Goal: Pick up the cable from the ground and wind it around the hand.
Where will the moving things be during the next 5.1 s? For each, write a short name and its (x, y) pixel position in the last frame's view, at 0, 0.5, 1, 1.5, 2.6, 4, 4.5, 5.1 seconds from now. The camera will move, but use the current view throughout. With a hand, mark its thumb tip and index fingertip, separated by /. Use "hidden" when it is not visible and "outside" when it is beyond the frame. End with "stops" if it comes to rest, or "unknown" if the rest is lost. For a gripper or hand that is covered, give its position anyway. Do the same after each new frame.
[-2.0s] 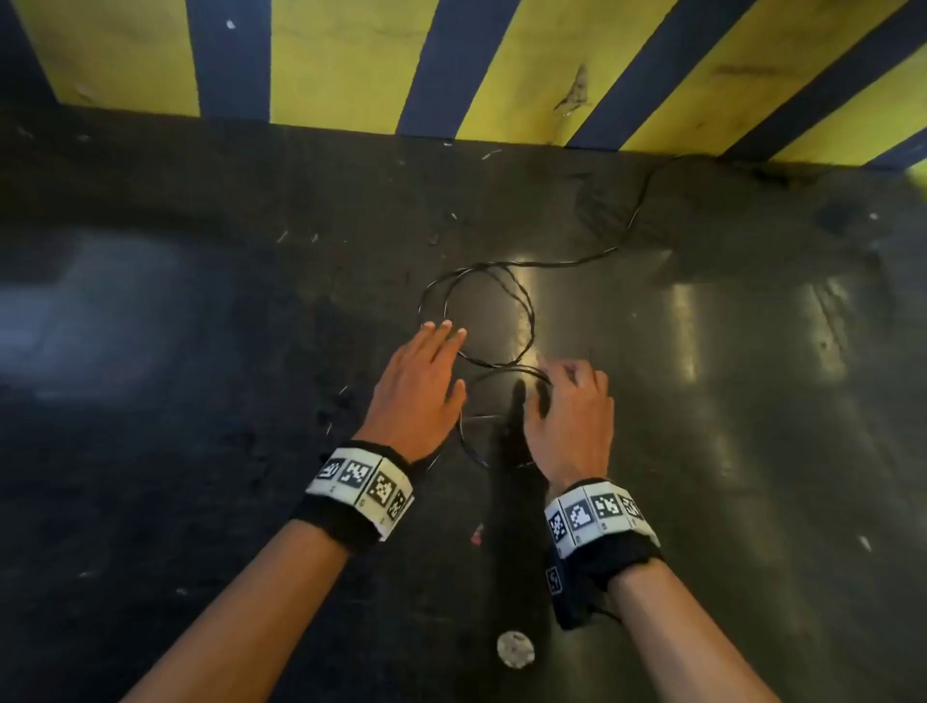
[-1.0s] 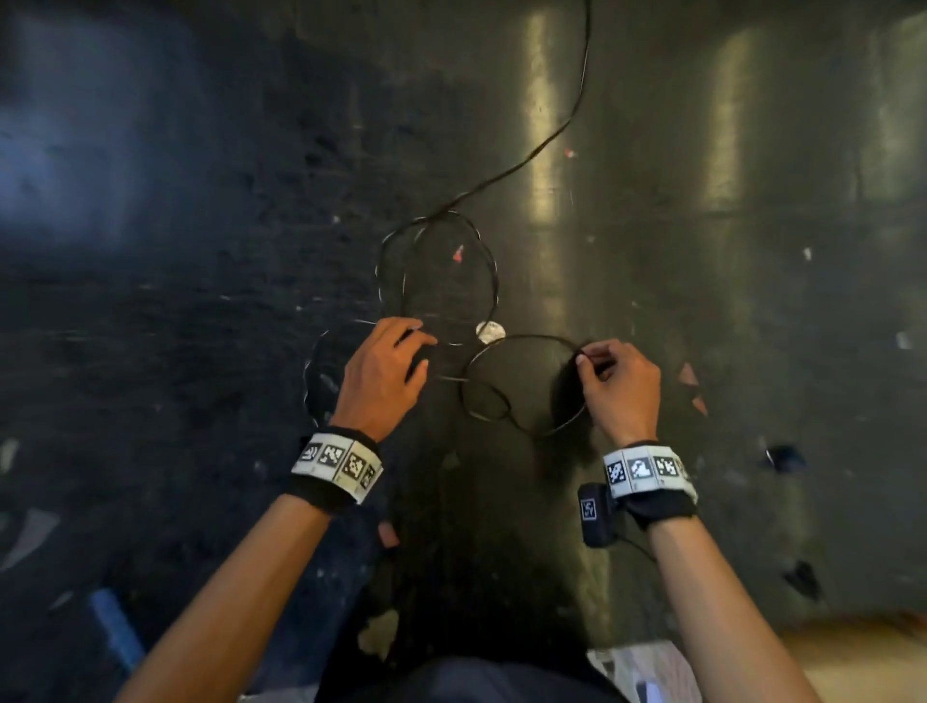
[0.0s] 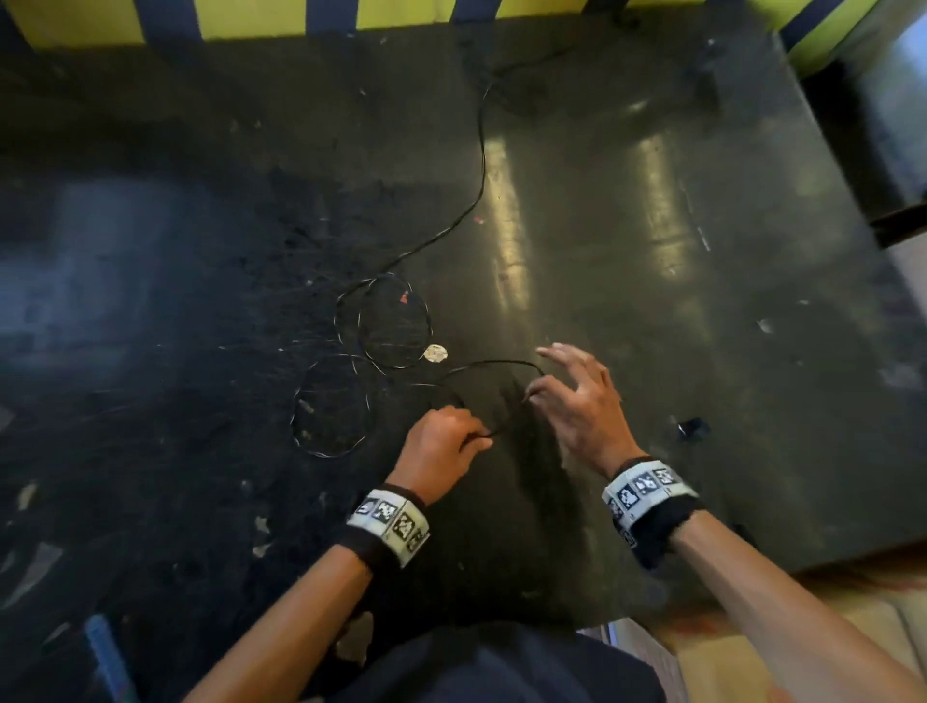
black cable: (398, 348) (467, 377) (428, 253) (469, 207) outside hidden hidden hidden
left hand: (486, 437)/(488, 429) (459, 335)/(533, 325) unknown
right hand: (535, 400)/(534, 395) (503, 265)/(490, 252) (432, 330)/(407, 332) (553, 392)/(503, 347) outside/(338, 35) outside/(419, 100) unknown

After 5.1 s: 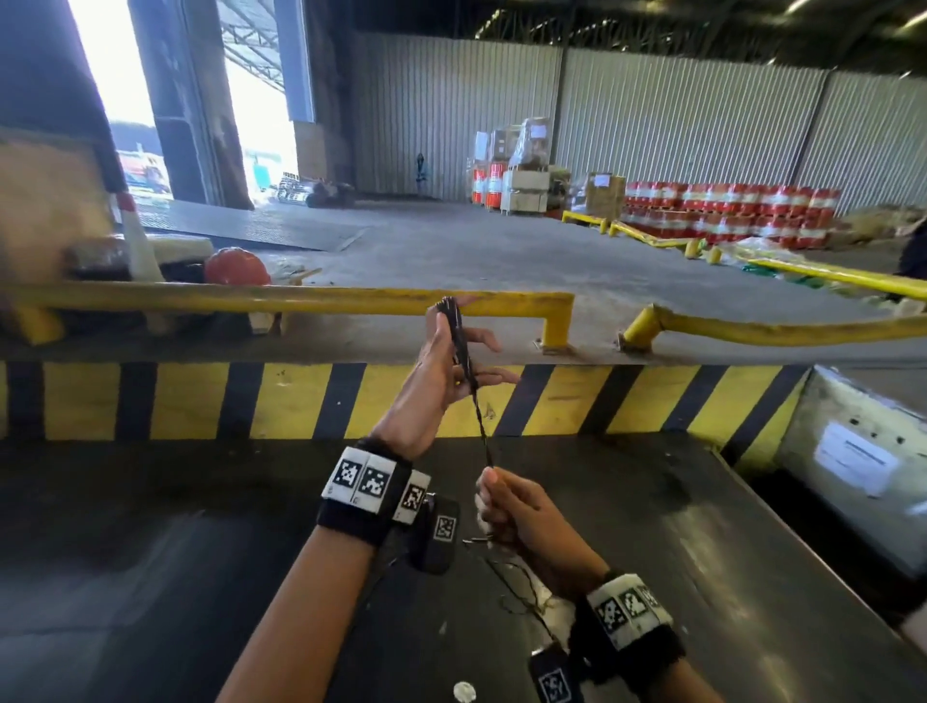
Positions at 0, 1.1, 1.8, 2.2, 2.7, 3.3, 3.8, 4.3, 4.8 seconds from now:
black cable: (459, 345) (464, 367) (479, 433) (442, 372) (397, 374) (449, 423) (446, 337) (441, 370) (457, 352)
left hand: (441, 315)/(476, 301) (444, 338)/(479, 321) (480, 403)/(506, 398) (422, 343)/(465, 324) (399, 346)/(414, 336) (456, 400)/(480, 390) (420, 308)/(474, 282) (447, 338)/(469, 333) (448, 324)/(497, 299)
right hand: (482, 471)/(486, 502) (465, 442)/(445, 467) (495, 330)/(505, 357) (458, 419)/(440, 430) (455, 505)/(466, 507) (502, 293)/(536, 350) (459, 394)/(447, 409) (508, 361)/(496, 391) (486, 380)/(479, 414)

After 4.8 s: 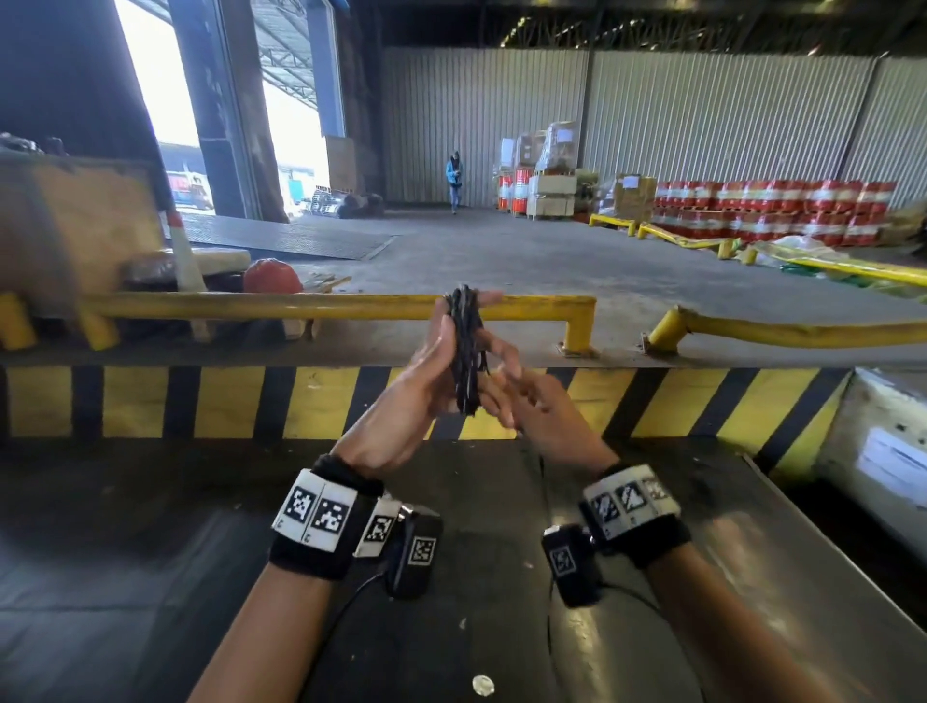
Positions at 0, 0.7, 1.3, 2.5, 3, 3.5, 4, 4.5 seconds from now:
black cable: (465, 349) (484, 417) (447, 363) (412, 430) (386, 410) (441, 459) (472, 515) (505, 528)
left hand: (453, 322)/(500, 299) (485, 394)/(513, 385) (428, 334)/(461, 322) (390, 399)/(442, 388) (360, 389)/(402, 370) (435, 424)/(470, 421) (451, 453)/(498, 462) (480, 477)/(526, 528)
right hand: (494, 376)/(488, 408) (519, 337)/(522, 368) (468, 470)/(465, 505) (452, 457)/(438, 470) (424, 479)/(414, 470) (442, 496)/(458, 485) (456, 532)/(457, 469) (495, 521)/(506, 486)

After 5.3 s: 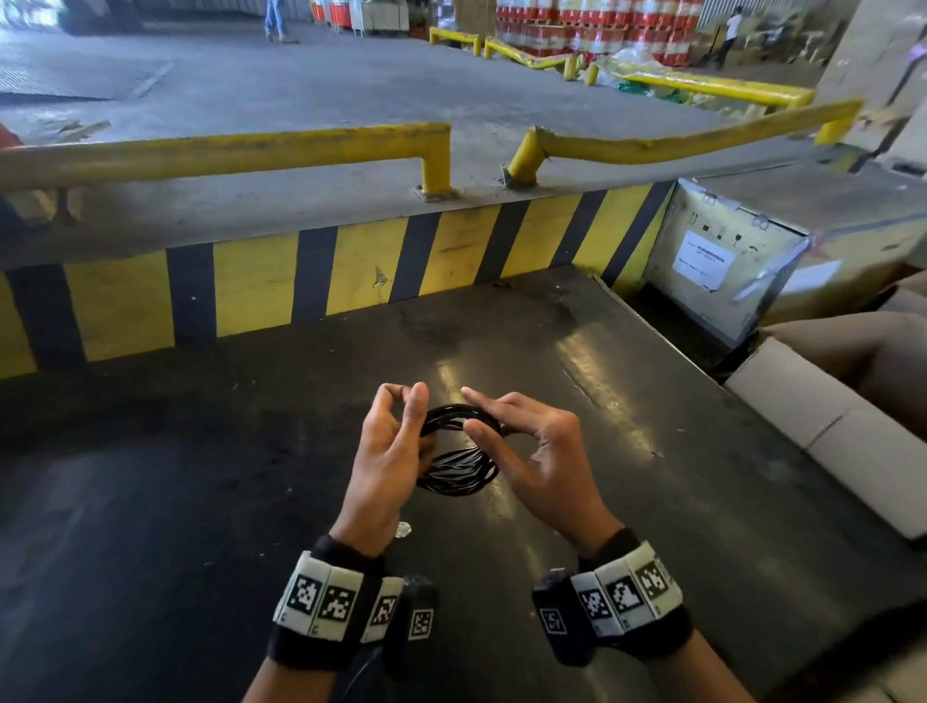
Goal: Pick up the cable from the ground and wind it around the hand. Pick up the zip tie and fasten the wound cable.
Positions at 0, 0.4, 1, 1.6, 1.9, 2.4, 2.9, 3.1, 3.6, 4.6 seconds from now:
black cable: (458, 449) (500, 491) (542, 584) (532, 572) (526, 562) (535, 535) (529, 543) (525, 554) (526, 552) (486, 480)
black strap tie: hidden (637, 549) (637, 549) (638, 536) (632, 548) (574, 485) (549, 499) (541, 505) (537, 501) (468, 430)
left hand: (420, 387)/(428, 403) (485, 446)/(493, 472) (539, 546)/(533, 579) (530, 538)/(525, 565) (523, 530)/(521, 557) (526, 503)/(527, 532) (514, 506)/(526, 538) (513, 515)/(519, 549) (498, 510)/(520, 544) (444, 456)/(472, 482)
right hand: (470, 425)/(469, 389) (507, 453)/(504, 443) (689, 600)/(682, 580) (631, 541)/(637, 529) (633, 557)/(635, 549) (572, 480)/(577, 476) (545, 505)/(548, 494) (550, 503)/(540, 503) (519, 529)/(531, 501) (492, 518)/(507, 487)

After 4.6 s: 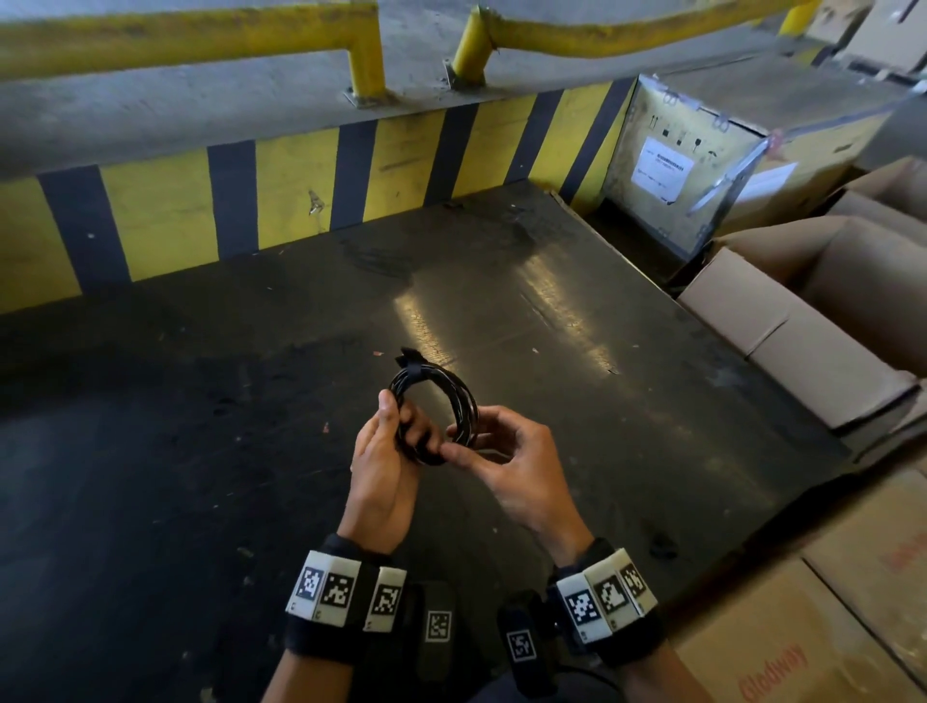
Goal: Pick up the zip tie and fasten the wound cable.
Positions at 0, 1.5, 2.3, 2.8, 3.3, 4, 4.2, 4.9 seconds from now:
black cable: (433, 413) (459, 413) (518, 491) (521, 519) (518, 509) (509, 483) (503, 492) (460, 515)
black strap tie: (411, 362) (458, 476) (532, 540) (531, 560) (532, 543) (519, 516) (512, 531) (467, 559)
black strap tie: (662, 546) (662, 546) (666, 546) (669, 545) (647, 514) (562, 441) (548, 450) (521, 455)
left hand: (386, 392)/(418, 417) (416, 407)/(441, 410) (515, 467)/(513, 441) (523, 497)/(525, 475) (517, 489)/(519, 467) (506, 465)/(509, 440) (501, 474)/(504, 449) (459, 501)/(460, 471)
right hand: (442, 451)/(457, 418) (494, 391)/(482, 385) (620, 473)/(615, 461) (674, 531)/(683, 534) (645, 519)/(646, 506) (564, 438)/(569, 434) (549, 449)/(562, 448) (532, 448)/(518, 442)

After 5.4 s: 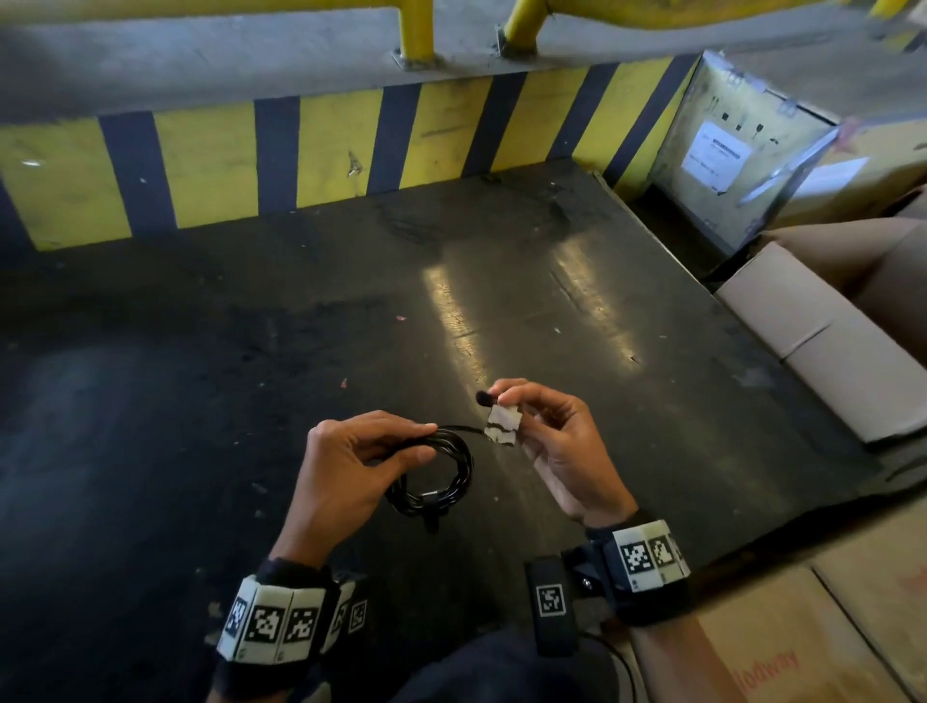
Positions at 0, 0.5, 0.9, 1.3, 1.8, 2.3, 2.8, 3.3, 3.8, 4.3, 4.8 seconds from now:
black cable: (429, 471) (418, 468) (414, 472) (416, 474) (407, 471) (408, 463) (406, 458) (415, 469) (427, 470) (417, 409) (406, 465)
black strap tie: (432, 512) (423, 510) (418, 514) (419, 520) (411, 519) (417, 511) (421, 505) (434, 525) (439, 528) (370, 448) (371, 489)
black strap tie: (500, 419) (488, 419) (488, 409) (471, 398) (440, 411) (440, 390) (414, 412) (424, 418) (442, 406) (458, 400) (437, 457)
left hand: (424, 458)/(430, 428) (414, 456)/(416, 424) (408, 459)/(411, 427) (408, 459)/(413, 427) (399, 455)/(400, 424) (399, 443)/(398, 411) (392, 428)/(390, 396) (398, 429)/(399, 404) (414, 428)/(418, 401) (398, 434)/(400, 455) (376, 483)/(384, 501)
right hand: (507, 413)/(500, 408) (492, 409)/(487, 404) (492, 401)/(491, 386) (468, 397)/(467, 389) (444, 402)/(429, 391) (439, 389)/(421, 376) (421, 441)/(400, 379) (412, 421)/(429, 406) (440, 404)/(450, 408) (462, 396)/(473, 390) (439, 466)/(438, 453)

